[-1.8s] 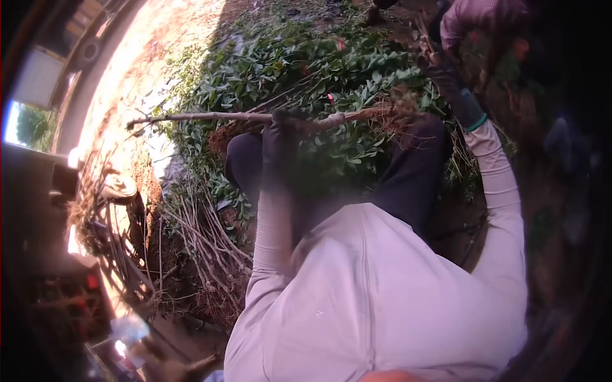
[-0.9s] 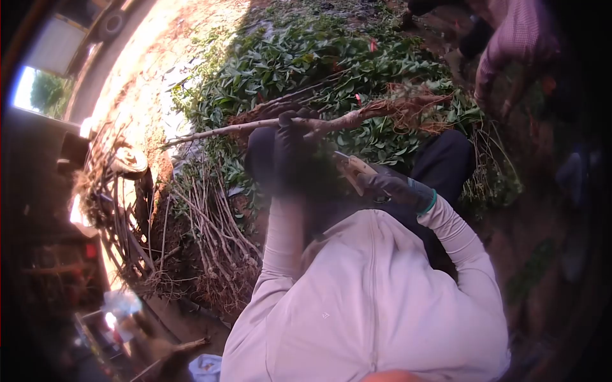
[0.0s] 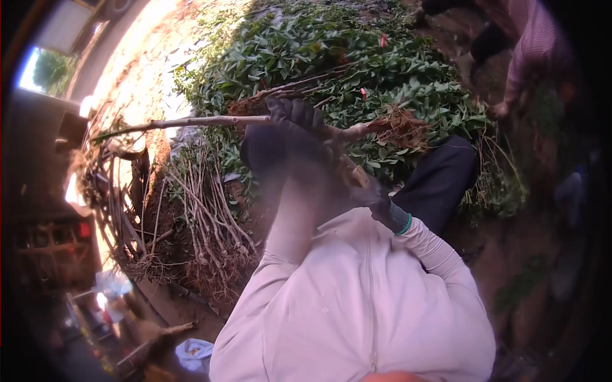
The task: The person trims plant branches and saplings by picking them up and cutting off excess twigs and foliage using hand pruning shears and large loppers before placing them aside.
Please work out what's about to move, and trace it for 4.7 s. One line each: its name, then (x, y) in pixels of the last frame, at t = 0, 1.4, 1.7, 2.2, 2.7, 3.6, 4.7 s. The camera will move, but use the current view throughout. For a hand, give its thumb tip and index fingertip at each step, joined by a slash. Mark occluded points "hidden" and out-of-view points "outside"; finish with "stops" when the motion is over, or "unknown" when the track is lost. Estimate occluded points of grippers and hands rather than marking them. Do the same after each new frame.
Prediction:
hand pruning shears: (352, 169) (385, 136) (402, 146) (390, 135) (387, 135) (433, 138) (428, 143)
leafy sapling with roots: hidden hidden hidden (317, 80) (319, 66) (365, 149) (337, 131)
left hand: (275, 95)/(290, 115) (286, 118)/(289, 113) (323, 90)/(322, 89) (308, 88)/(299, 83) (303, 74)/(300, 72) (339, 186)/(341, 170) (322, 146)/(324, 130)
right hand: (353, 190)/(346, 170) (392, 143)/(376, 136) (395, 146)/(393, 144) (383, 142)/(385, 138) (386, 141)/(382, 134) (425, 147)/(431, 121) (419, 148)/(421, 136)

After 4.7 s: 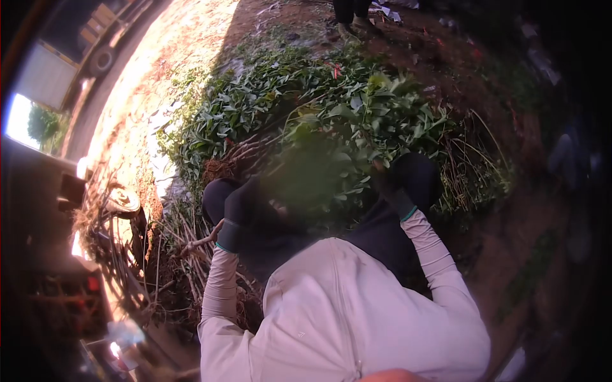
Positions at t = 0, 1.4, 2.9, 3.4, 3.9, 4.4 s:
hand pruning shears: (377, 166) (361, 167) (366, 203) (374, 208) (409, 235) (378, 222)
leafy sapling with roots: (273, 180) (263, 197) (352, 212) (362, 216) (389, 216) (370, 205)
left hand: (262, 195)/(261, 182) (245, 211)/(252, 199) (309, 157)/(318, 152) (306, 143)/(311, 138) (257, 140)/(262, 133) (339, 154)/(347, 154)
right hand: (368, 173)/(370, 161) (357, 182)/(350, 165) (368, 223)/(364, 223) (369, 224)/(368, 227) (395, 243)/(398, 238) (377, 227)/(383, 219)

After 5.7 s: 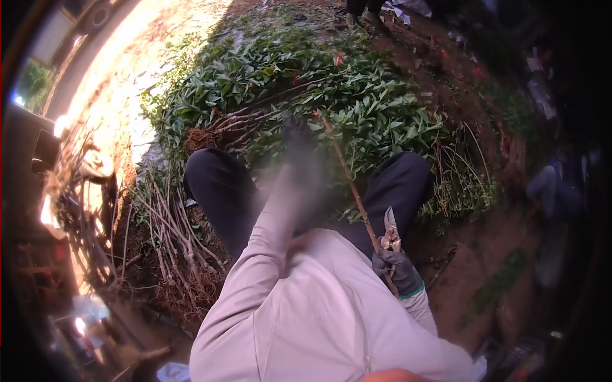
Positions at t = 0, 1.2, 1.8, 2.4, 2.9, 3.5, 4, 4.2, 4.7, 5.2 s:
hand pruning shears: (390, 236) (392, 193) (320, 142) (310, 184) (310, 175) (320, 180) (325, 190) (327, 191) (331, 138) (312, 167)
leafy sapling with roots: (364, 216) (375, 197) (130, 221) hidden hidden hidden hidden hidden hidden hidden
leafy sapling with roots: hidden hidden hidden (256, 114) (270, 108) (246, 94) (255, 133) (255, 119) (263, 142) (264, 144)
left hand: (294, 116)/(306, 123) (335, 184)/(336, 173) (154, 235)/(155, 240) (252, 126)/(251, 119) (255, 118)/(258, 113) (210, 127)/(206, 122) (233, 151)/(241, 156) (233, 141)/(238, 143) (230, 201)/(233, 206) (247, 166)/(250, 158)
right hand: (382, 250)/(379, 245) (379, 206)/(379, 204) (315, 158)/(315, 141) (304, 192)/(311, 178) (303, 181)/(309, 173) (314, 191)/(317, 184) (318, 201)/(320, 189) (319, 203)/(321, 190) (319, 159)/(326, 133) (302, 179)/(309, 144)

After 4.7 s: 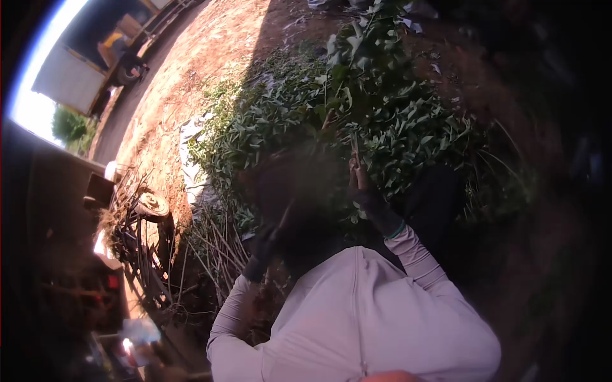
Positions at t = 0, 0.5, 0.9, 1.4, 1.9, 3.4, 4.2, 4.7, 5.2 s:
hand pruning shears: (356, 164) (341, 193) (367, 169) (375, 173) (375, 171) (392, 166) (395, 167) (382, 168) (390, 207)
leafy sapling with roots: (301, 177) (302, 178) (247, 196) (278, 184) (293, 188) (296, 194) (223, 154) (356, 157) (381, 198)
left hand: (277, 230)/(280, 234) (289, 199)/(291, 191) (262, 186)/(259, 187) (278, 185)/(275, 182) (287, 192)/(285, 192) (294, 193)/(293, 190) (222, 156)/(226, 157) (340, 144)/(352, 151) (346, 154)/(360, 151)
right hand: (348, 184)/(353, 161) (334, 204)/(335, 173) (367, 180)/(364, 164) (370, 181)/(371, 162) (369, 178)/(371, 166) (386, 172)/(389, 159) (390, 179)/(389, 170) (385, 167)/(389, 147) (388, 207)/(393, 200)

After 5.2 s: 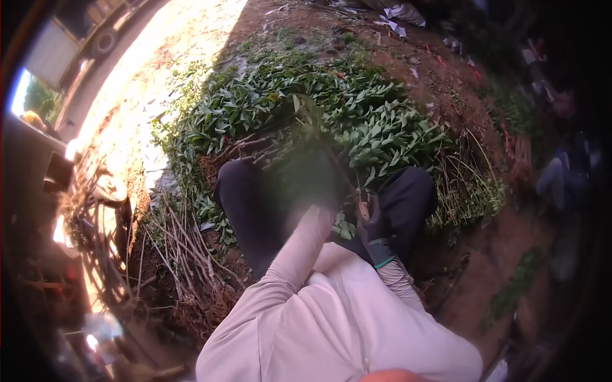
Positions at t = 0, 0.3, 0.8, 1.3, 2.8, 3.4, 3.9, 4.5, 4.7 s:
hand pruning shears: (363, 205) (381, 212) (375, 216) (384, 236) (380, 236) (388, 233) (389, 232) (320, 149) (263, 90)
leafy sapling with roots: (356, 196) (368, 207) (358, 217) (370, 221) (362, 236) (368, 231) (369, 229) (317, 159) (253, 170)
left hand: (323, 148)/(338, 146) (287, 146)/(289, 143) (306, 137)/(319, 134) (264, 129)/(262, 131) (275, 138)/(285, 144) (327, 172)/(327, 157) (325, 166)/(330, 166) (376, 222)/(373, 194) (265, 177)/(262, 165)
right hand: (362, 205)/(366, 199) (376, 214)/(376, 211) (368, 231)/(366, 228) (379, 241)/(383, 228) (374, 251)/(374, 245) (381, 247)/(381, 245) (382, 247)/(382, 241) (319, 168)/(316, 161) (273, 122)/(263, 101)

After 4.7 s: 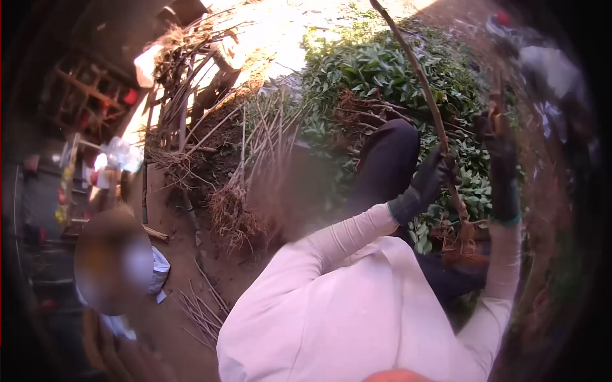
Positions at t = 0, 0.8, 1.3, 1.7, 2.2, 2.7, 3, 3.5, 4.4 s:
hand pruning shears: (496, 105) (439, 212) (433, 218) (442, 224) (447, 229) (497, 199) (522, 196) (511, 211) (505, 202)
leafy sapling with roots: hidden (417, 108) (433, 115) (443, 104) (438, 97) (485, 153) (494, 185) (501, 153) (475, 153)
left hand: (451, 162)/(452, 151) (358, 138)/(359, 134) (408, 122)/(402, 113) (395, 102)/(398, 94) (380, 96)/(369, 93) (377, 163)/(375, 166) (402, 195)/(411, 190) (457, 153)/(458, 148) (444, 151)/(444, 145)
right hand: (486, 132)/(487, 110) (433, 217)/(436, 207) (426, 217)/(428, 218) (433, 226)/(440, 220) (438, 231)/(444, 224) (489, 200)/(498, 192) (502, 196)/(509, 192) (508, 216)/(512, 205) (502, 209)/(504, 200)

